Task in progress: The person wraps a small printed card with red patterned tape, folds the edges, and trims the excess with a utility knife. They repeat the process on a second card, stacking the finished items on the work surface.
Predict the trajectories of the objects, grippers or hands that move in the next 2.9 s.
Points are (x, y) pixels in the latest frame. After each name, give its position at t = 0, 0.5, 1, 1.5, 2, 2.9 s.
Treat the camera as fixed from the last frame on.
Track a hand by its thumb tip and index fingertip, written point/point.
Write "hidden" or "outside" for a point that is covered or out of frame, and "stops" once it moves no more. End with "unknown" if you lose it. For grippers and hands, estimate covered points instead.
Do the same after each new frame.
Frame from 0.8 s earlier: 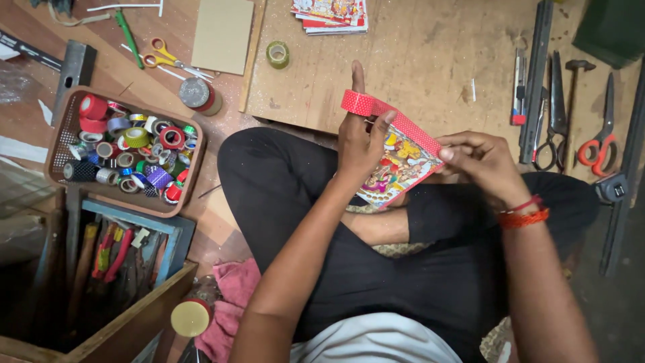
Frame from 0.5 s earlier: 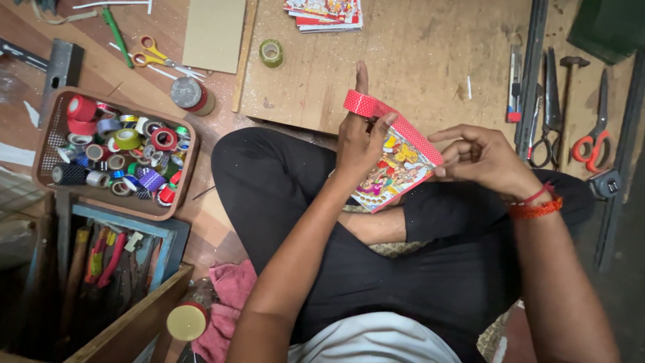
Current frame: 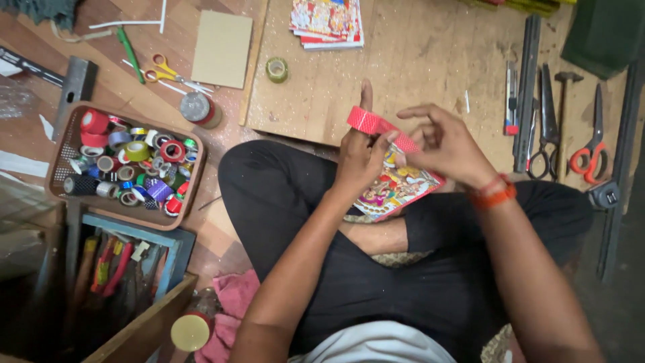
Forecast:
colorful printed card: (400, 182) (385, 153) (371, 156) (372, 156) (379, 166) (372, 168)
red patterned tape roll: (363, 120) (324, 120) (302, 121) (314, 114) (319, 130) (316, 132)
left hand: (394, 130)/(360, 83) (382, 143)/(314, 85) (358, 132)/(292, 90) (365, 128)/(306, 84) (370, 151)/(312, 101) (366, 156)/(312, 103)
right hand: (403, 159)/(401, 121) (386, 162)/(408, 121) (374, 163)/(404, 126) (391, 170)/(391, 137) (404, 175)/(416, 156) (400, 171)/(394, 155)

